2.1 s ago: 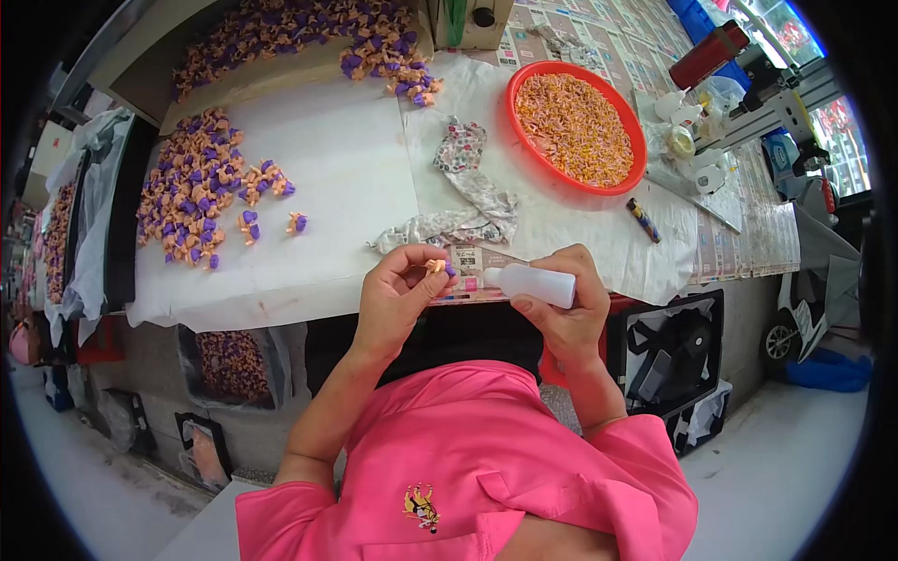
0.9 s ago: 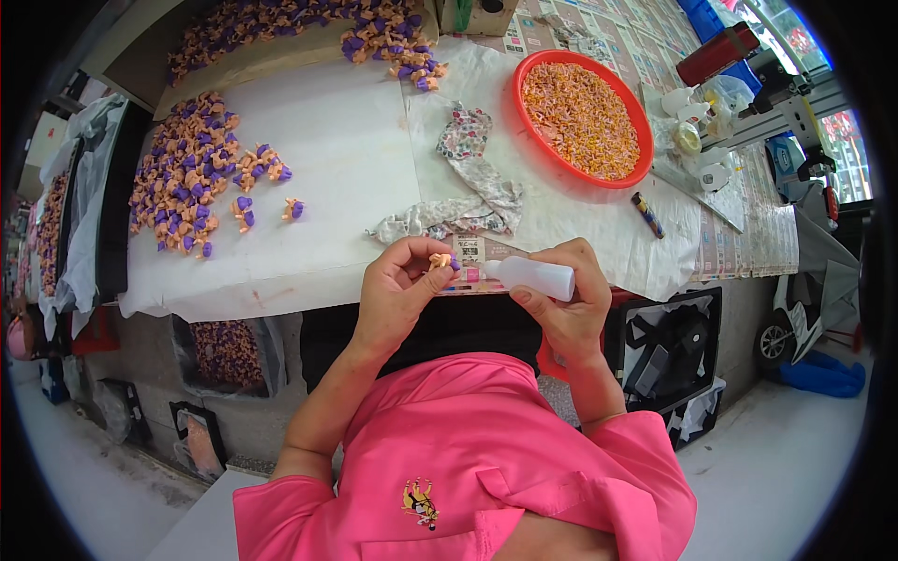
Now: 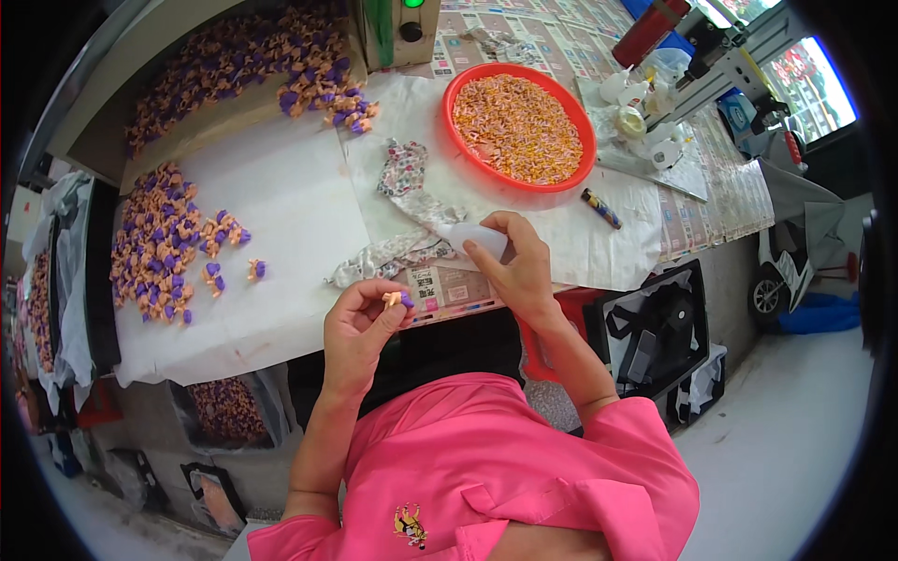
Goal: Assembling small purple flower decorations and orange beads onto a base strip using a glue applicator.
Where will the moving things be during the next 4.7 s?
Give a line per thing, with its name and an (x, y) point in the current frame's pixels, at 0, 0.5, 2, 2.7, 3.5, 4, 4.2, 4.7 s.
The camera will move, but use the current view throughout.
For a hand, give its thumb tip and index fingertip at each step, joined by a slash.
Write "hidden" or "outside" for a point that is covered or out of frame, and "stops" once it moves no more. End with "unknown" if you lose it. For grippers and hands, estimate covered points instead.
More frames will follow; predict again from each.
white plastic glue bottle: (477, 240) (486, 230) stops
purple and peach figurine: (397, 299) (394, 301) (414, 319) (421, 324) (417, 328) (385, 310) (318, 282) (286, 270)
left hand: (401, 305)/(396, 288) (398, 311)/(395, 295) (396, 341)/(398, 319) (401, 347)/(404, 321) (406, 354)/(405, 330) (377, 336)/(375, 316) (306, 299)/(303, 287) (261, 277)/(259, 255)
right hand: (474, 244)/(488, 225) (501, 148)/(500, 137) (413, 335)/(409, 325) (418, 336)/(415, 330) (422, 347)/(422, 328) (417, 335)/(418, 319) (457, 295)/(460, 285) (492, 238)/(498, 217)

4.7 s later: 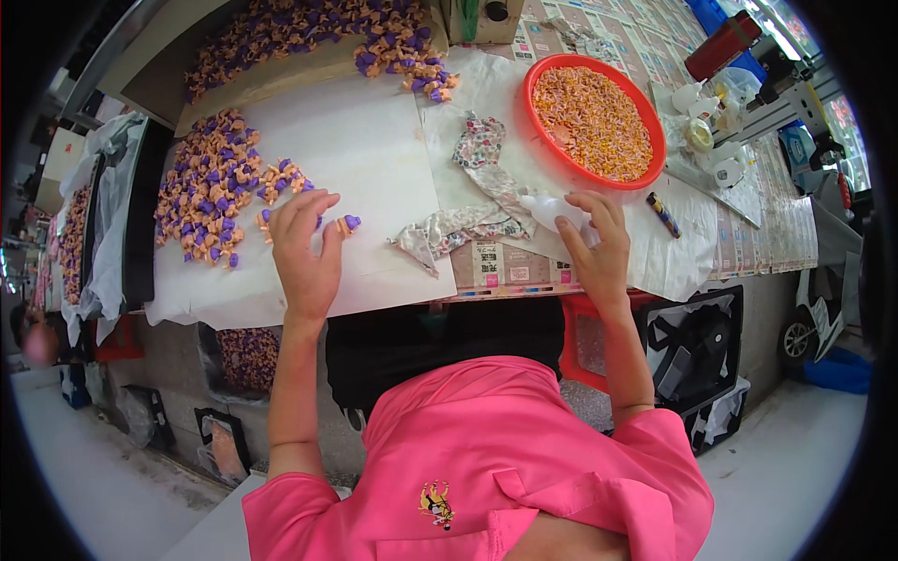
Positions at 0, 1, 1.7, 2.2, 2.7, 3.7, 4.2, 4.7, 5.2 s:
white plastic glue bottle: (557, 215) (583, 215) (551, 286) (544, 281) (547, 280) (552, 210) stops
purple and peach figurine: hidden (417, 83) (457, 277) (460, 276) (461, 276) (479, 266) stops
left hand: (332, 225)/(335, 201) (421, 90)/(420, 77) (461, 286)/(458, 266) (466, 284)/(460, 266) (466, 287)/(462, 269) (482, 275)/(480, 257) stops
right hand: (568, 219)/(576, 199) (576, 224)/(592, 200) (527, 306)/(550, 277) (516, 303)/(538, 268) (519, 300)/(538, 268) (570, 197)/(576, 180) (586, 147)/(584, 141) (580, 137)/(583, 135) (562, 127)/(560, 119)

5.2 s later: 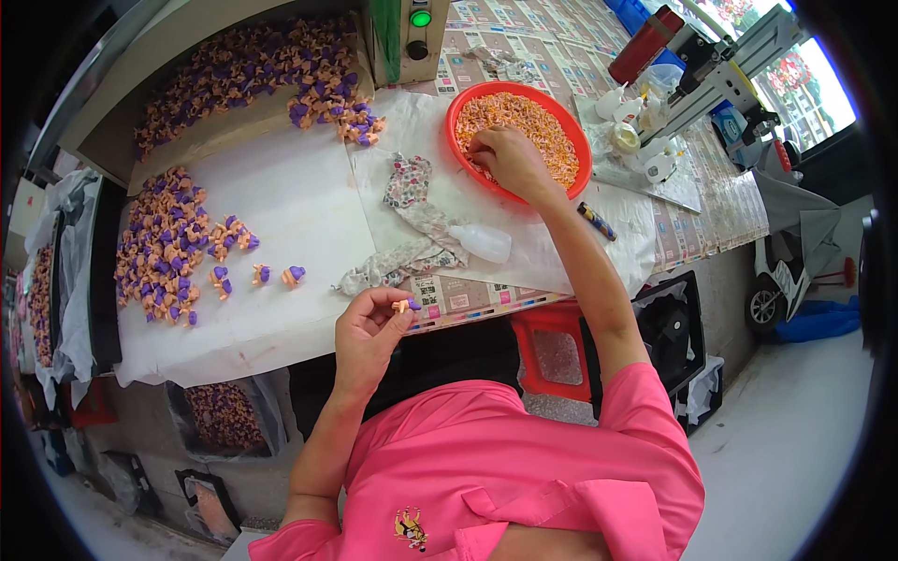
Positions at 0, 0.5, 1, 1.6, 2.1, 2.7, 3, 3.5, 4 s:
purple and peach figurine: (406, 306) (395, 310) (389, 323) (399, 332) (401, 337) stops
left hand: (407, 312)/(404, 297) (396, 317)/(393, 302) (393, 327)/(388, 311) (400, 337)/(401, 323) (406, 342)/(404, 324) stops
right hand: (479, 157)/(476, 150) (475, 184)/(469, 178) (412, 320)/(408, 311) (415, 330)/(422, 319) (418, 332)/(432, 322) (418, 333)/(437, 323) (418, 331)/(438, 321) (416, 339)/(417, 325) (420, 341)/(417, 327)

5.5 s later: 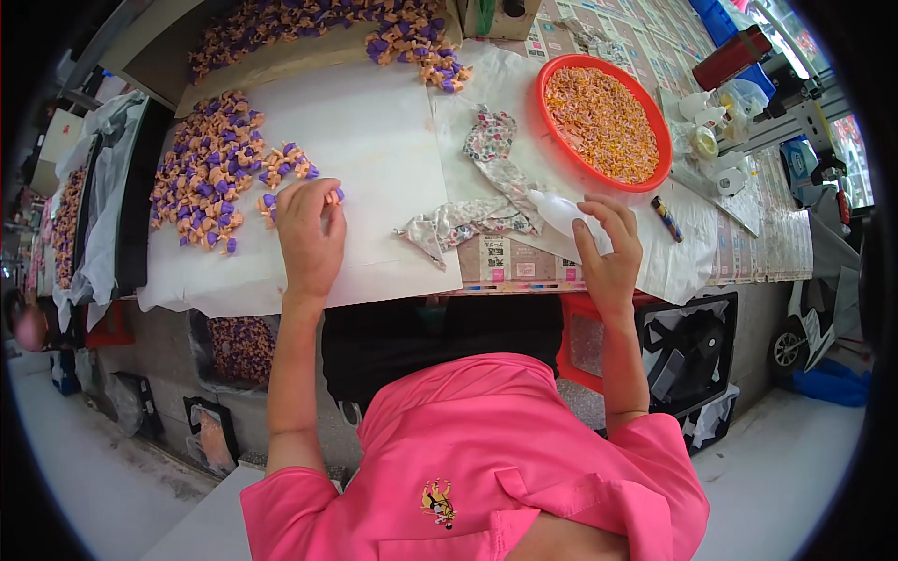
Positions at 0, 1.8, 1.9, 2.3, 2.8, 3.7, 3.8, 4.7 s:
white plastic glue bottle: (564, 216) (570, 275) (558, 285) (538, 290) (536, 286) (560, 225) (558, 217) (564, 215)
purple and peach figurine: hidden (458, 257) (452, 265) (453, 270) (454, 268) (474, 261) (478, 259) (479, 269)
left hand: (335, 209)/(336, 185) (465, 266)/(460, 248) (460, 272)/(455, 254) (461, 278)/(455, 259) (463, 274)/(459, 257) (481, 269)/(476, 250) (485, 267)/(482, 248) unknown
right hand: (584, 224)/(587, 208) (561, 289)/(588, 259) (544, 300)/(571, 272) (515, 308)/(539, 276) (514, 303)/(536, 269) (567, 226)/(583, 214) (571, 219)/(586, 208) (599, 133)/(598, 130)

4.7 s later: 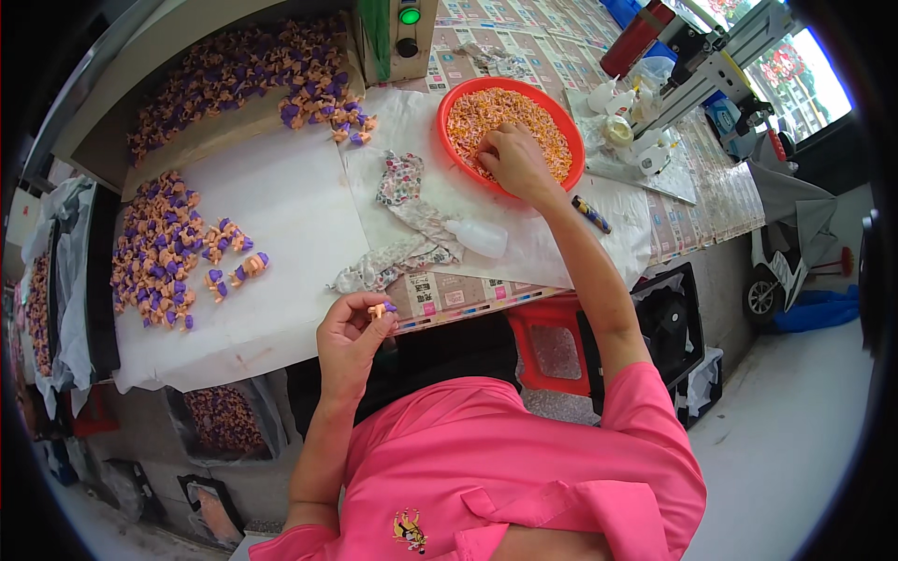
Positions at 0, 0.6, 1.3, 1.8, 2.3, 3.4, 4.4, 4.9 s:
purple and peach figurine: (384, 314) (386, 320) (387, 332) (394, 339) (402, 340) (404, 346) (258, 289) (260, 285)
right hand: (486, 157)/(486, 154) (414, 315)/(411, 304) (405, 335)/(401, 327) (406, 338)/(403, 332) (414, 346)/(414, 336) (419, 350)/(421, 336) (464, 263)/(465, 248) (459, 252)/(470, 220)

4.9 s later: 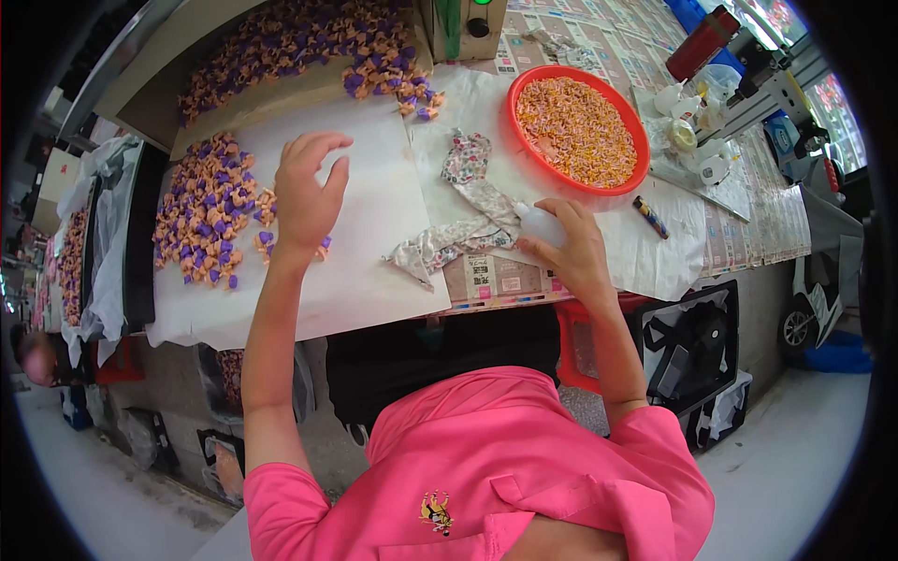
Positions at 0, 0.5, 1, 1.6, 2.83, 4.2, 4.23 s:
white plastic glue bottle: (543, 227) (566, 225) (558, 268) (521, 301) (531, 287) (555, 218) (555, 218)
purple and peach figurine: hidden (415, 101) (445, 246) (435, 291) (440, 288) (450, 282) (450, 281)
left hand: (341, 159)/(345, 143) (421, 102)/(417, 91) (448, 253)/(449, 232) (444, 299)/(440, 282) (450, 296)/(444, 279) (455, 292)/(451, 269) (455, 292)/(450, 270)
right hand: (531, 238)/(545, 207) (553, 228)/(570, 204) (537, 286)/(556, 253) (492, 323)/(512, 290) (509, 301)/(530, 274) (549, 138)/(550, 135) (550, 138)/(551, 134)

